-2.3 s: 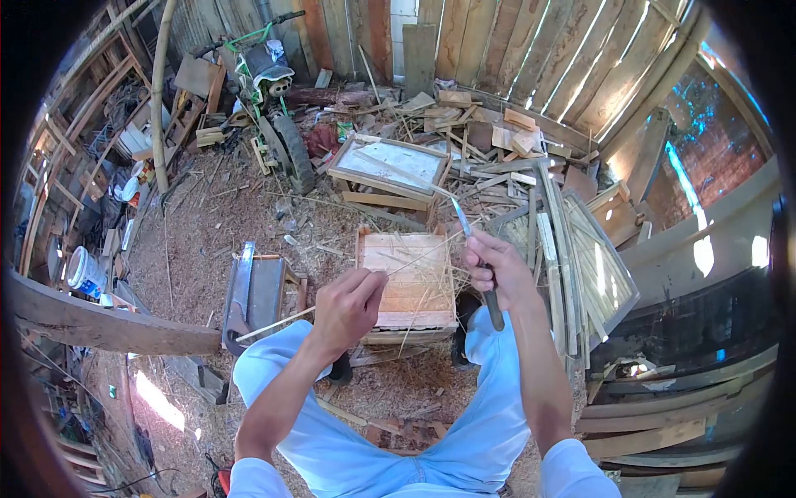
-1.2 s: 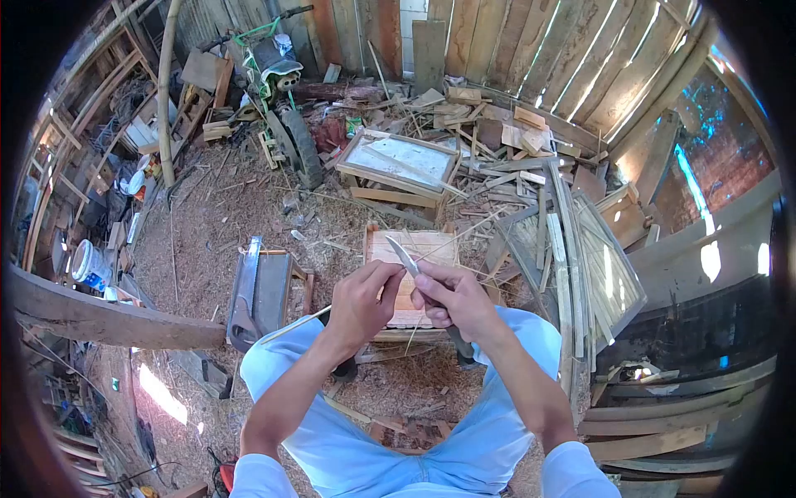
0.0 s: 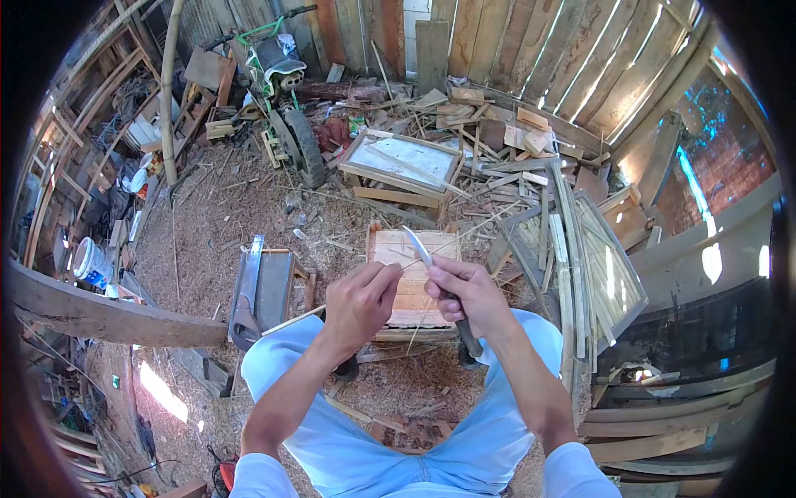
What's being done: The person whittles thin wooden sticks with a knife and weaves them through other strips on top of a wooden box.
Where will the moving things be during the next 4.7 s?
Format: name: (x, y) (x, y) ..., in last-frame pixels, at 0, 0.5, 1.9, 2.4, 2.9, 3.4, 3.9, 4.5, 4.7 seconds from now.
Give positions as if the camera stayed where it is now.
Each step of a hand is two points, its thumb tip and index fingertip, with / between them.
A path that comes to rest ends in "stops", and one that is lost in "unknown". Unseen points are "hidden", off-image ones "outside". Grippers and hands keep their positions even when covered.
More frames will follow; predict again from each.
knife with dark handle: (443, 289) (446, 293) (453, 285) (455, 286) (446, 292) (461, 284) (467, 283) (493, 269) (505, 263)
thin wooden stick: (392, 274) (395, 271) (399, 270) (404, 266) (408, 268) (409, 269) (412, 269) (403, 270) (401, 268)
right hand: (436, 266)/(421, 261) (439, 270)/(424, 264) (451, 265)/(437, 254) (451, 263)/(438, 254) (442, 272)/(425, 260) (460, 263)/(445, 254) (463, 265)/(445, 255) (491, 249)/(474, 235) (505, 242)/(487, 230)

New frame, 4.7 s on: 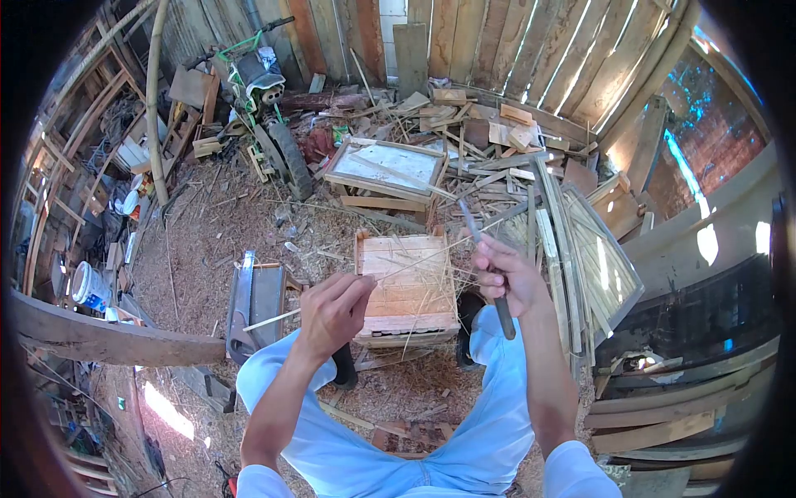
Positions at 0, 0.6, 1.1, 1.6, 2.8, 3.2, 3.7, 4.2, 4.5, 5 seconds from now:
knife with dark handle: (488, 264) (516, 256) (442, 284) (493, 264) (492, 264) (534, 251) (493, 260) (524, 252) (498, 254) (471, 265)
thin wooden stick: (382, 276) (368, 265) (392, 274) (381, 276) (373, 277) (355, 267) (365, 268) (357, 264) (365, 265) (377, 267)
left hand: (367, 288)/(371, 283) (358, 274)/(358, 270) (382, 283)/(383, 277) (368, 285)/(372, 281) (361, 282)/(364, 281) (338, 273)/(340, 277) (350, 278)/(349, 282) (336, 273)/(336, 275) (346, 274)/(347, 273) (366, 274)/(369, 269)
right hand: (485, 243)/(468, 232) (518, 230)/(506, 210) (435, 266)/(422, 257) (493, 238)/(478, 226) (488, 240)/(474, 231) (536, 223)/(527, 210) (491, 238)/(477, 226) (525, 227)/(514, 210) (500, 233)/(490, 209) (469, 249)/(457, 226)

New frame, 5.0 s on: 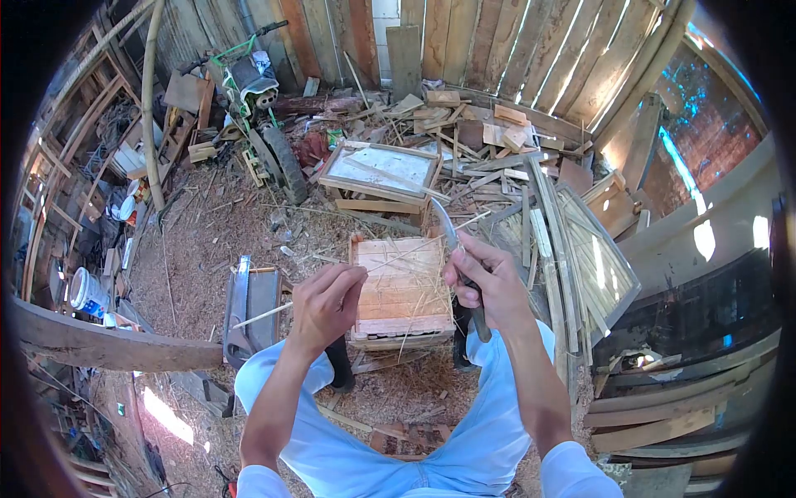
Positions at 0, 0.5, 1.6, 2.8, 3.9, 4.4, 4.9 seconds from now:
knife with dark handle: (463, 266) (468, 267) (508, 251) (460, 272) (465, 274) (489, 263) (435, 284)
thin wooden stick: (368, 270) (370, 275) (365, 278) (385, 282) (380, 283) (372, 285) (368, 289)
left hand: (358, 277)/(361, 272) (354, 280)/(358, 277) (346, 283)/(347, 281) (369, 292)/(371, 286) (359, 294)/(364, 288) (356, 293)/(358, 287) (384, 281)/(385, 273)
right hand: (460, 251)/(448, 227) (466, 252)/(450, 229) (504, 232)/(490, 210) (460, 262)/(438, 251) (463, 260)/(443, 246) (488, 244)/(467, 232) (431, 271)/(415, 259)

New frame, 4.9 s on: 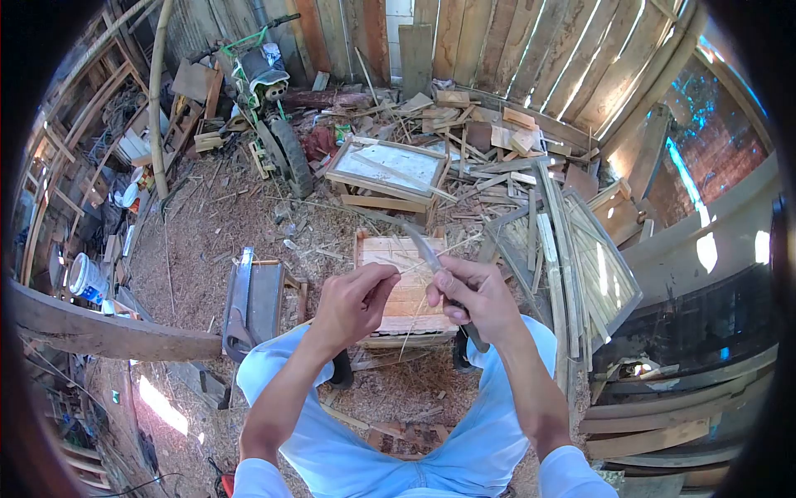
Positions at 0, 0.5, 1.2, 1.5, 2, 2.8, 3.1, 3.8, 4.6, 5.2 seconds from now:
knife with dark handle: (445, 284) (451, 285) (476, 275) (481, 273) (454, 275) (475, 260) (506, 246) (415, 263) (443, 249) (455, 236)
thin wooden stick: (377, 286) (372, 293) (365, 296) (360, 297) (348, 290) (355, 283) (359, 254) (307, 206) (274, 218) (424, 214)
left hand: (394, 279)/(395, 271) (391, 285)/(391, 279) (393, 288)/(393, 282) (390, 286)/(393, 281) (379, 273)/(378, 267) (373, 278)/(372, 273) (367, 249)/(367, 244) (339, 222)/(348, 225) (282, 222)/(276, 215) (376, 262)/(378, 259)
right hand: (442, 271)/(426, 258) (449, 274)/(429, 259) (473, 261)/(457, 247) (479, 256)/(463, 241) (451, 258)/(446, 231) (472, 240)/(461, 224) (512, 222)/(505, 206) (407, 259)/(408, 252) (441, 246)/(443, 239) (455, 232)/(452, 207)

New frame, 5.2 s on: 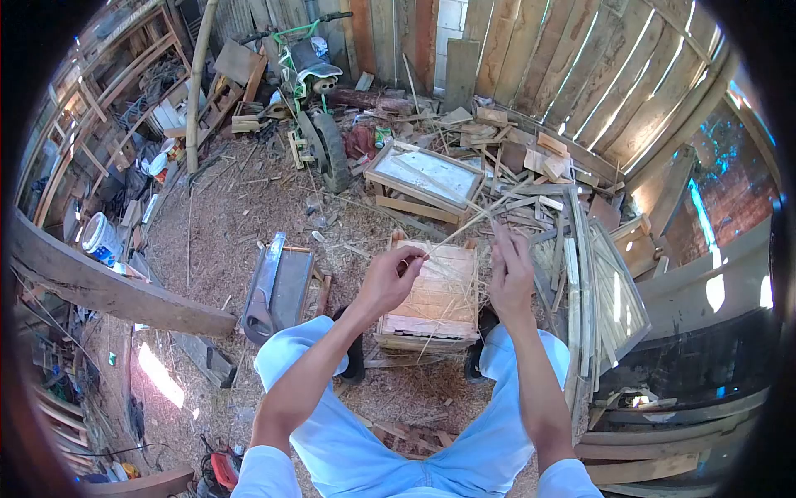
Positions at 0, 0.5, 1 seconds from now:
knife with dark handle: (500, 247) (454, 276) (462, 274)
thin wooden stick: (471, 223) (493, 229) (490, 235)
left hand: (422, 262)/(423, 259) (436, 272)/(438, 266) (436, 274)/(439, 271)
right hand: (500, 243)/(502, 220) (453, 272)/(448, 278) (460, 270)/(455, 281)

